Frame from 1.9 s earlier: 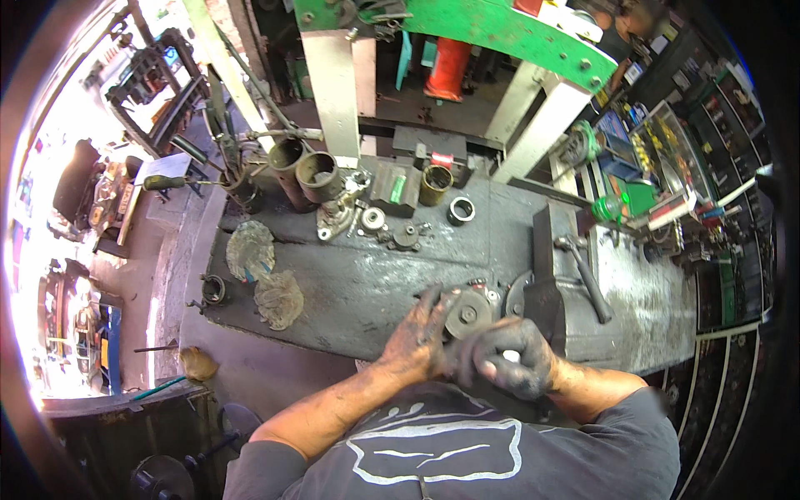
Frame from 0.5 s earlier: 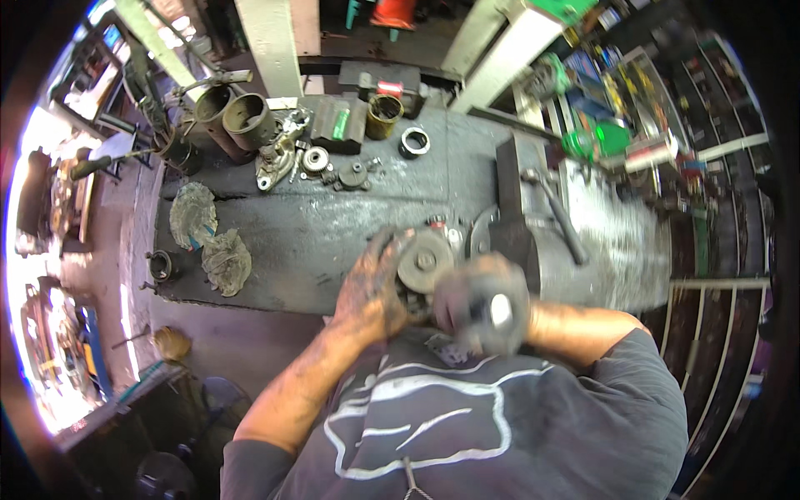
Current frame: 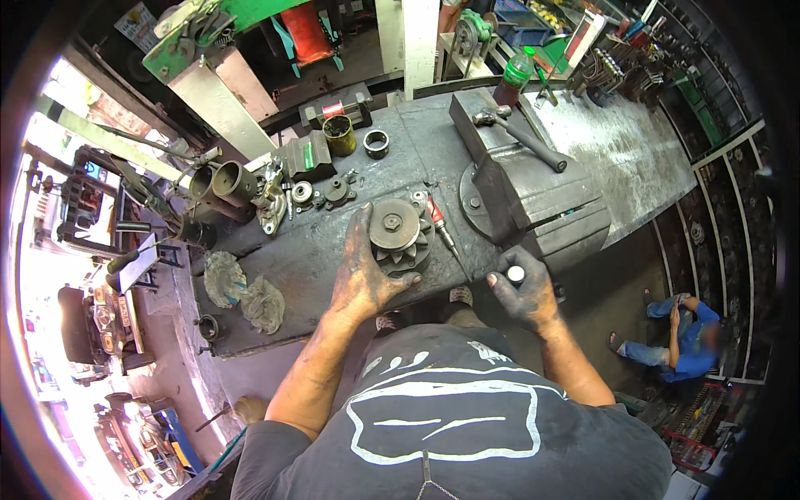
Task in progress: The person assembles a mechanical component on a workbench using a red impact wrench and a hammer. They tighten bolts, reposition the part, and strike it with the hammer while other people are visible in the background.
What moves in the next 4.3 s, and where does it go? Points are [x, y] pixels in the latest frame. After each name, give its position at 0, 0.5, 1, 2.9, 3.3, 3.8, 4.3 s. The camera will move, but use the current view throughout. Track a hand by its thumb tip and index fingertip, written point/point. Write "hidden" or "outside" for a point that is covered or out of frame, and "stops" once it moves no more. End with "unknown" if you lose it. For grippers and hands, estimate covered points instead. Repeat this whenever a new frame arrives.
blue-handled screwdriver: [515, 275] [451, 200] [439, 203] hidden hidden hidden hidden
left hand: [416, 281]/[366, 205] [333, 294]/[289, 266] [364, 330]/[351, 316] [613, 194]/[603, 185] [624, 222]/[613, 217] [633, 227]/[621, 224] [630, 240]/[619, 236]
right hand: [493, 274]/[503, 268] [455, 212]/[453, 190] [454, 281]/[462, 271] [659, 149]/[659, 141] [642, 36]/[634, 27] stops

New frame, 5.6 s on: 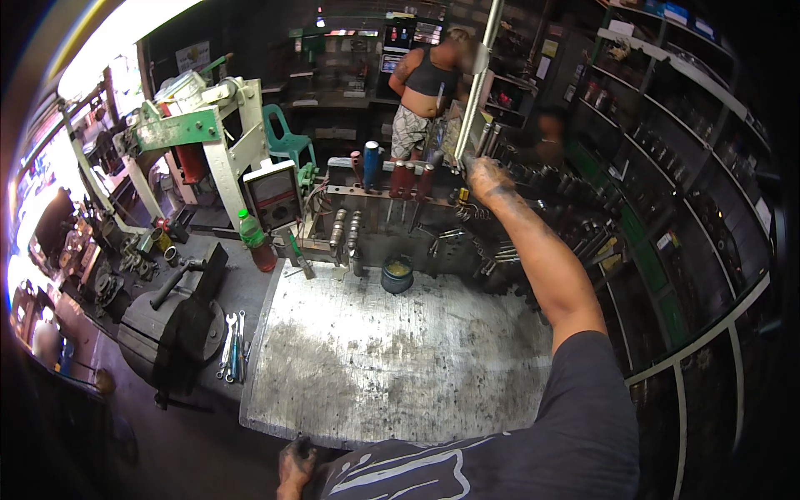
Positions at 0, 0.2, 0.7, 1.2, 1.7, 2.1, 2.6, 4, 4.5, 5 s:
ball-peen hammer: [172, 280] [172, 280] [172, 280] [172, 280] [172, 280] [172, 280] [172, 280] [172, 280] [190, 277] [121, 267]
left hand: [315, 451]/[306, 440] [313, 449]/[305, 438] [317, 455]/[307, 444] [320, 468]/[308, 457] [317, 456]/[308, 444] [323, 466]/[314, 453] [315, 480]/[306, 472] [115, 431]/[115, 430] [94, 301]/[95, 296] [122, 281]/[129, 279]
right hand: [471, 172]/[470, 168] [473, 178]/[467, 164] [470, 175]/[465, 169] [480, 175]/[470, 164] [497, 187]/[495, 184] [473, 173]/[478, 170] [474, 170]/[479, 172] [109, 389]/[103, 374] [188, 304]/[201, 282] [102, 302]/[142, 285]

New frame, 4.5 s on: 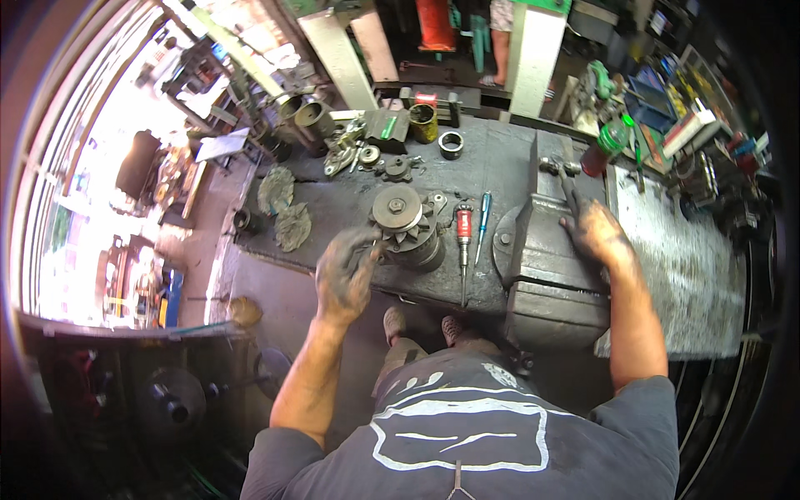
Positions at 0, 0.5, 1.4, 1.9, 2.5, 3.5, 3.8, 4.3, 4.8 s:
ball-peen hammer: [568, 187] [595, 194] [500, 289] [493, 285] [487, 273] [445, 194] [445, 194] [450, 196] [453, 196]
left hand: [379, 250]/[374, 237] [427, 196]/[429, 189] [425, 199]/[437, 197] [424, 203]/[436, 199] [424, 209]/[437, 207] [433, 214]/[447, 221] [435, 216]/[450, 221] [432, 219]/[446, 224] [436, 213]/[450, 220]
right hand: [563, 223]/[572, 192] [583, 274]/[598, 218] [477, 319]/[488, 297] [470, 315]/[486, 295] [470, 310]/[483, 290] [442, 219]/[459, 224] [441, 218]/[456, 217] [444, 216]/[461, 223] [446, 222]/[462, 227]

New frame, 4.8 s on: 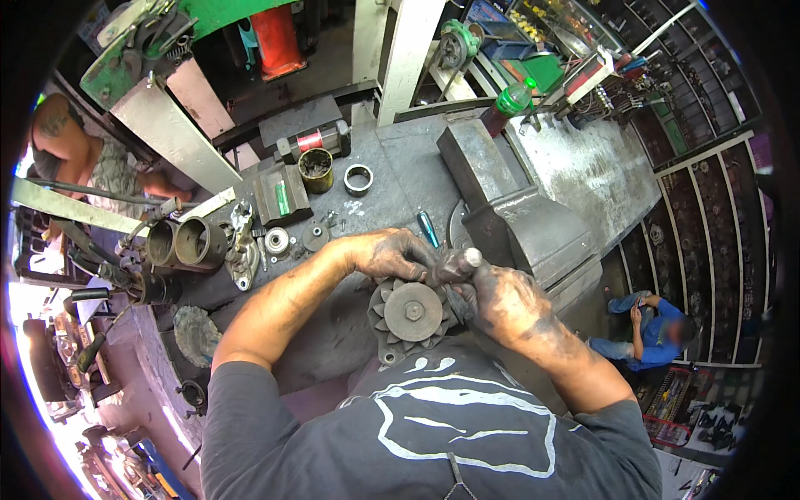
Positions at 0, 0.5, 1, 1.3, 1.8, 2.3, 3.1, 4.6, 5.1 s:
ball-peen hammer: [461, 267] [463, 269] [505, 254] [462, 265] [469, 264] [467, 266] [567, 265] [586, 275] [587, 275]
red-handled impact driver: [430, 262] [430, 262] [430, 262] [430, 262] [430, 262] [430, 262] [430, 262] [485, 289] [419, 221]
left hand: [425, 280]/[435, 275] [419, 282]/[426, 277] [420, 283]/[431, 280] [420, 281]/[429, 279] [419, 282]/[431, 276] [420, 282]/[430, 273] [472, 328]/[448, 333] [502, 304]/[469, 246] [459, 222]/[436, 205]
right hand: [463, 293]/[479, 287] [464, 293]/[482, 285] [488, 269]/[496, 256] [463, 288]/[480, 284] [471, 284]/[469, 268] [465, 277]/[477, 268] [564, 271]/[551, 283] [552, 281]/[541, 274] [557, 269]/[544, 263]

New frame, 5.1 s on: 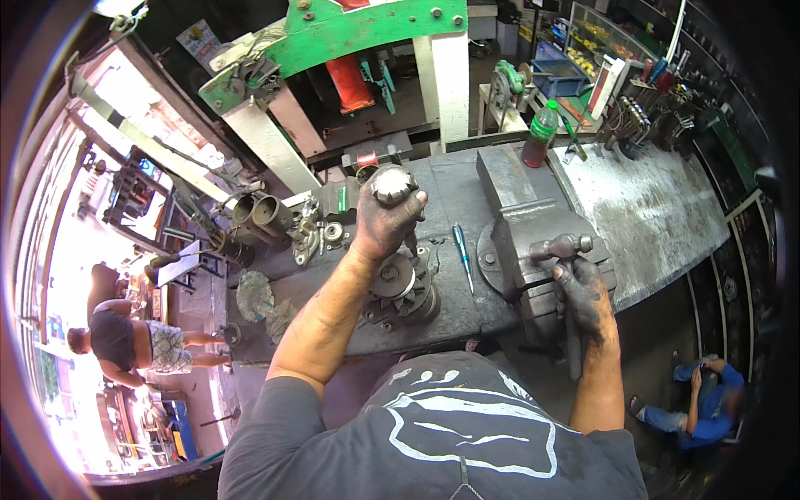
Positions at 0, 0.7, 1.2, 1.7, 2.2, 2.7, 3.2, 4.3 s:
ball-peen hammer: [564, 260] [551, 230] [398, 161] [405, 147] outside [492, 155] [541, 197] [541, 197]
red-handled impact driver: [394, 194] [408, 204] [409, 230] [414, 229] [433, 211] [410, 205] [397, 205] [412, 200]
left hand: [426, 197]/[413, 186] [430, 221]/[425, 205] [439, 226]/[431, 194] [438, 243]/[440, 220] [452, 228]/[442, 207] [438, 209]/[419, 203] [431, 219]/[414, 213] [423, 308]/[398, 259]
right hand: [552, 267]/[545, 265] [530, 248]/[530, 225] [404, 187]/[437, 179] [413, 179]/[428, 169] [414, 103]/[418, 92] [502, 172]/[499, 159] [423, 171]/[418, 132] [395, 212]/[402, 183]

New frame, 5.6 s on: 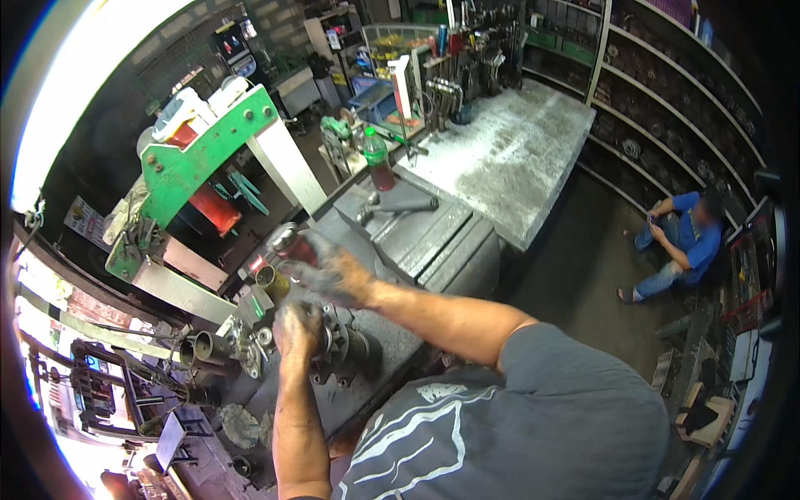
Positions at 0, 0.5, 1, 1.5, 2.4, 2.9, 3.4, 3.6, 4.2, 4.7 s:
ball-peen hammer: [395, 206] [395, 206] [383, 209] [390, 198] [410, 279] [406, 303] [430, 289] [391, 326] [347, 334] [349, 332]
red-handled impact driver: [294, 247] [388, 319] [374, 333] stops
left hand: [317, 306]/[310, 308] [285, 385]/[278, 376] [335, 371]/[327, 365] [334, 365]/[329, 358] [337, 367]/[335, 360] [337, 364]/[331, 358] [341, 366]/[332, 358] [344, 363]/[331, 356] [353, 356]/[338, 354] [354, 355]/[338, 354]
right hand: [285, 275]/[285, 251] [395, 332]/[393, 308] [394, 208]/[393, 186] [413, 198]/[420, 192] [424, 307]/[410, 298] [420, 328]/[408, 318] [438, 313]/[426, 304] [398, 345]/[386, 330] [353, 353]/[360, 335] [353, 350]/[360, 333]

